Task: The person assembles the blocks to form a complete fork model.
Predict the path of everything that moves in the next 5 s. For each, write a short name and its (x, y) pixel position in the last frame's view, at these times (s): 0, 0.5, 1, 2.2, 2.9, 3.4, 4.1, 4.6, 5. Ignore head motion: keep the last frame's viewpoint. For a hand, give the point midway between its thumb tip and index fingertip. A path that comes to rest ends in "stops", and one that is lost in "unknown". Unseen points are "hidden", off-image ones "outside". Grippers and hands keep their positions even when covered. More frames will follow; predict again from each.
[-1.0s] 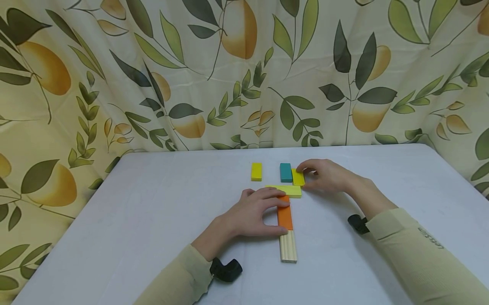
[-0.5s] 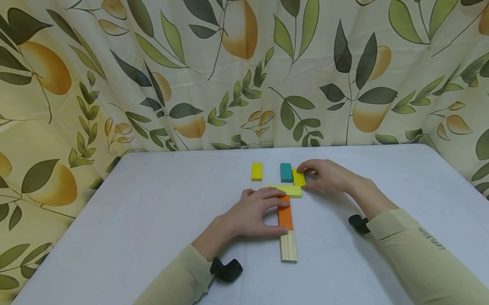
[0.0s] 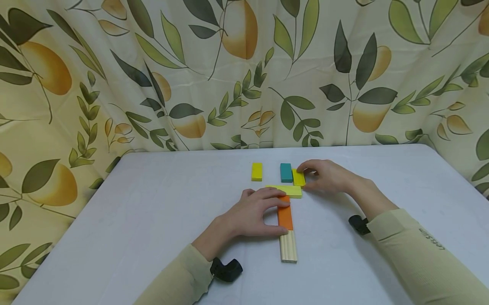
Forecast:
right hand: (308, 180) (308, 180) (307, 180) (304, 173) (296, 171) (292, 172) (291, 173) (288, 173) (286, 174)

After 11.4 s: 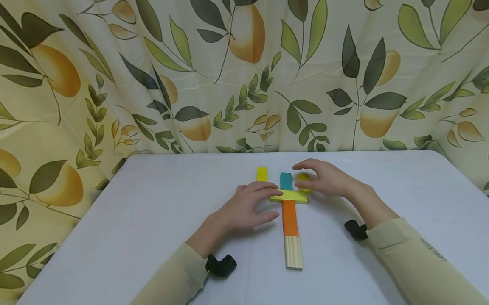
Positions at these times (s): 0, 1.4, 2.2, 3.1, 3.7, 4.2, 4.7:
left hand: (289, 204) (275, 181) stops
right hand: (302, 177) (300, 192) (296, 199) stops

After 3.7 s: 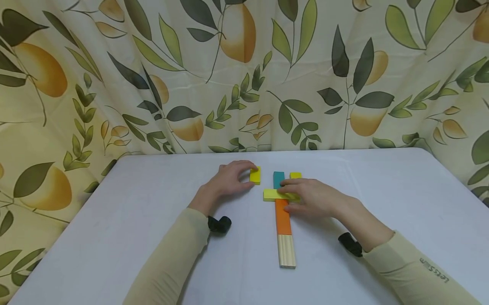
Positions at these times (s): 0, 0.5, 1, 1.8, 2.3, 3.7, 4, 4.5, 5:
left hand: (264, 176) (265, 177) (266, 177) (267, 180) stops

